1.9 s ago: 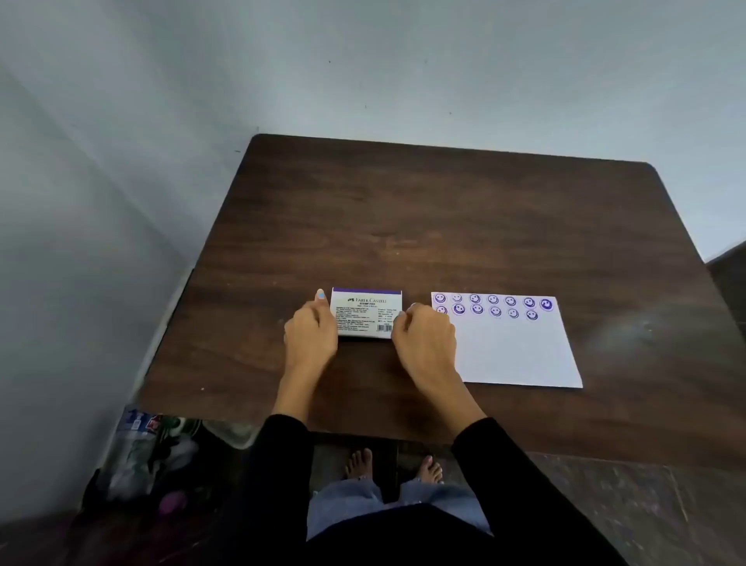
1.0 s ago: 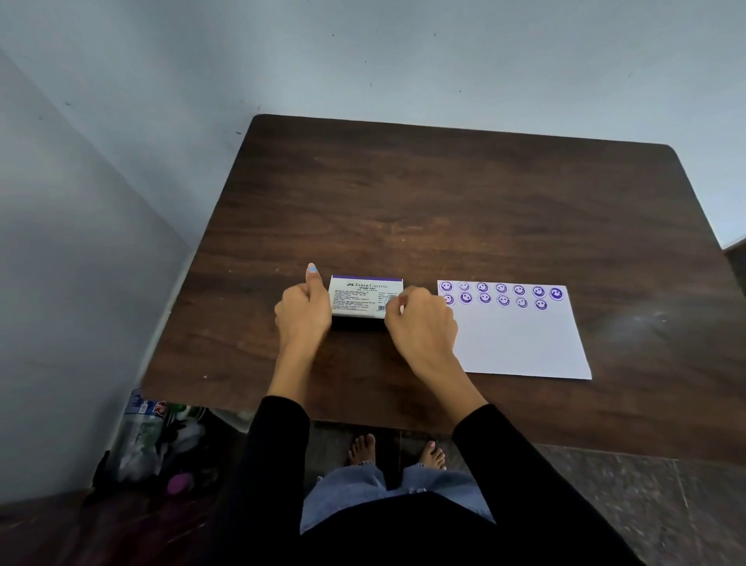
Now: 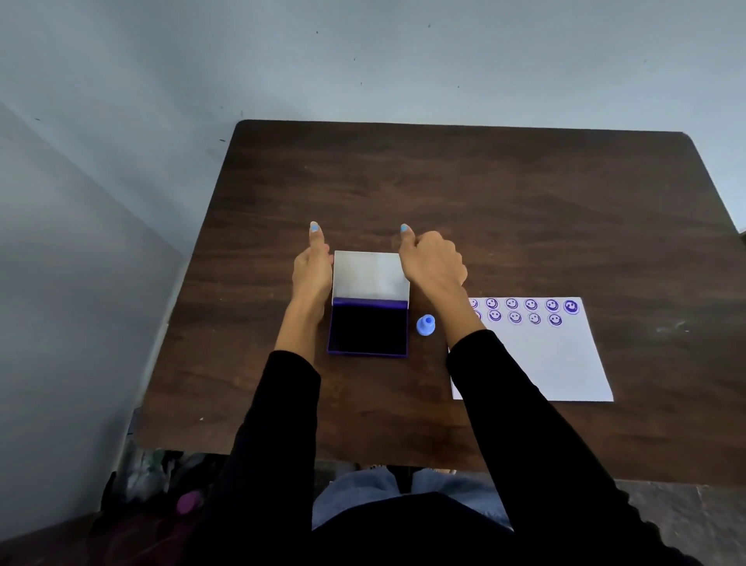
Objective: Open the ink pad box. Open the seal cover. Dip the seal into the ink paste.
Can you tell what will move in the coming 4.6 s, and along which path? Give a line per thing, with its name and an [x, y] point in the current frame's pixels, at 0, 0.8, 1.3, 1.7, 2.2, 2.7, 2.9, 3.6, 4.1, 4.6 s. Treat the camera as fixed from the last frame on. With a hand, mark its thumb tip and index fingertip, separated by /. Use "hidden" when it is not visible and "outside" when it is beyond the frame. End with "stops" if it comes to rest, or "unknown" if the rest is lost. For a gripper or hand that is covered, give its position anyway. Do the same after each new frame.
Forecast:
small blue seal stamp: [427, 323] [427, 323] [430, 323] [430, 316] [437, 311] [439, 306] [448, 290] [434, 271] [411, 285] [398, 294]
round blue seal cap: hidden hidden hidden [425, 323] [432, 321] [433, 323] [441, 328] [437, 343] stops
left hand: [313, 221]/[331, 244] [404, 307]/[380, 278] [417, 338]/[400, 299] [428, 319]/[412, 304] [433, 323]/[420, 311] [436, 326]/[422, 314] [445, 332]/[432, 315] [412, 344]/[325, 310] [410, 357]/[320, 323] [411, 356]/[320, 324]
right hand: [408, 224]/[413, 253] [433, 281]/[436, 268] [429, 327]/[426, 315] [428, 310]/[426, 302] [432, 307]/[435, 304] [445, 310]/[436, 291] [453, 293]/[449, 271] [435, 274]/[426, 271] [416, 272]/[403, 278] [402, 290]/[403, 280]

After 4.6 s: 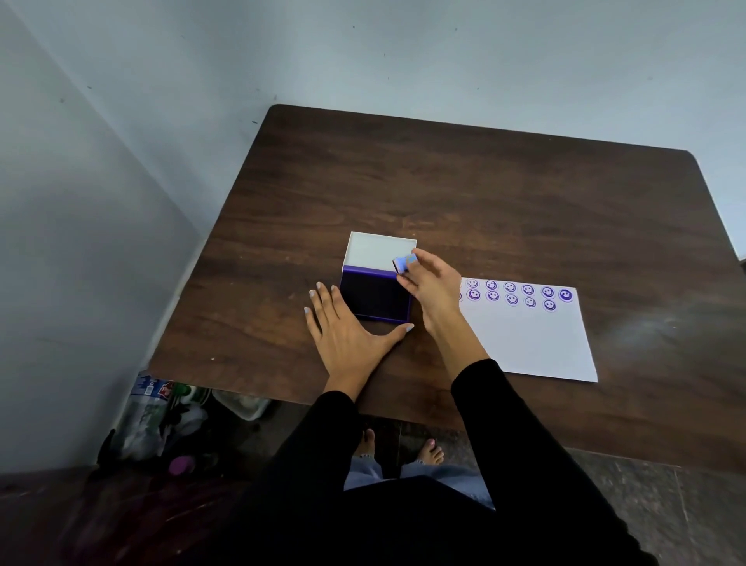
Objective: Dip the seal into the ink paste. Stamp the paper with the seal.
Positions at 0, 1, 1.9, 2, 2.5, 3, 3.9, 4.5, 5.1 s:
small blue seal stamp: [404, 264] [371, 291] [388, 274] [414, 257] [539, 267] [586, 305] [574, 307] [573, 307] [597, 300]
left hand: [411, 321]/[330, 288] [390, 319]/[331, 287] [407, 320]/[354, 276] [420, 316]/[392, 279] [453, 317]/[435, 281] [476, 338]/[450, 270] stops
right hand: [409, 261]/[410, 254] [368, 291]/[374, 281] [383, 273]/[391, 263] [409, 256]/[417, 249] [543, 262]/[549, 262] [589, 303]/[599, 298] [568, 310]/[578, 299] [564, 306]/[578, 300] [591, 299]/[601, 294]

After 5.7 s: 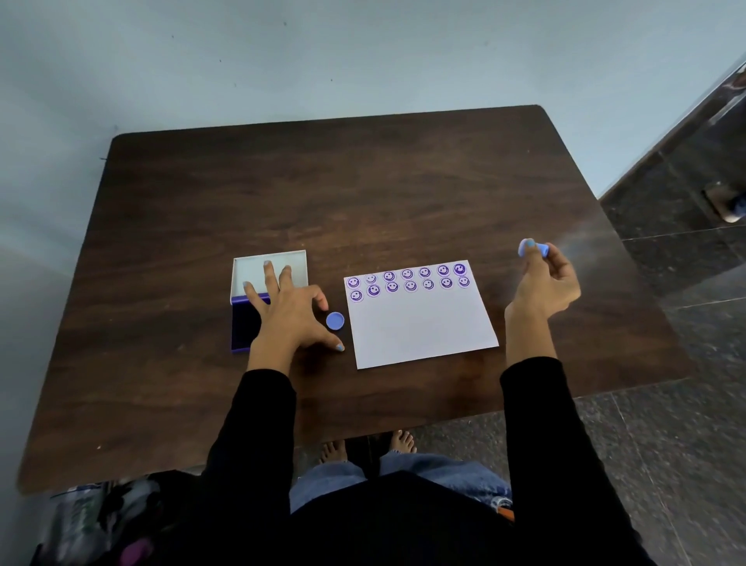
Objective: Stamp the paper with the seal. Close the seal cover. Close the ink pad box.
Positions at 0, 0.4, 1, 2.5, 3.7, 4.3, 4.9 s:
small blue seal stamp: [532, 249] [513, 247] [333, 249] [314, 264] [328, 299] stops
round blue seal cap: [335, 320] [334, 319] [309, 284] [303, 270] hidden hidden hidden
left hand: [341, 343]/[326, 312] [339, 327]/[330, 314] [315, 285]/[305, 277] [309, 279]/[297, 263] [244, 269]/[244, 267] [218, 236]/[228, 279] [206, 231]/[228, 265]
right hand: [527, 244]/[540, 245] [508, 244]/[519, 246] [332, 250]/[337, 242] [315, 263]/[314, 256] [327, 285]/[323, 266] [309, 267]/[305, 268] [293, 240]/[298, 240]

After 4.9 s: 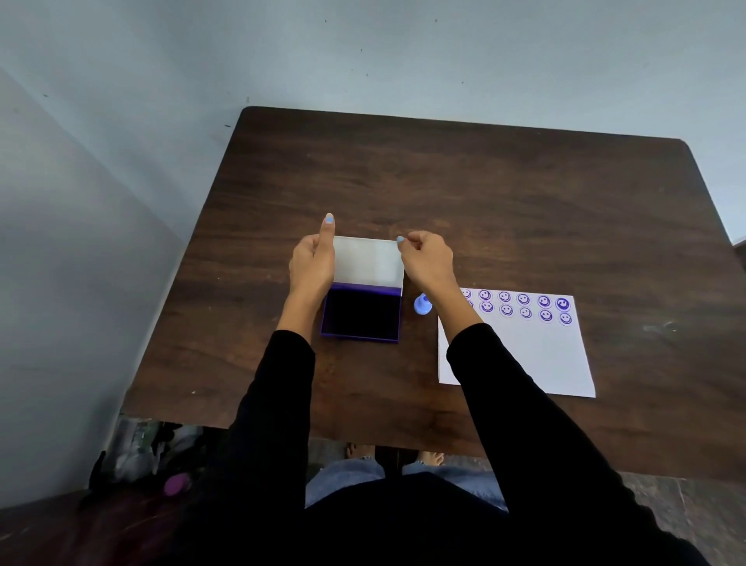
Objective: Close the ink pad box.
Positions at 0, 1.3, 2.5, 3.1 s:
purple ink pad box with white hinged lid: [366, 286] [363, 322] [364, 312] [371, 310]
left hand: [327, 215]/[337, 250] [323, 320]/[316, 307] [324, 325]/[324, 312] [338, 294]/[332, 276]
right hand: [402, 239]/[403, 239] [400, 325]/[400, 324] [400, 327]/[408, 323] [424, 313]/[414, 295]

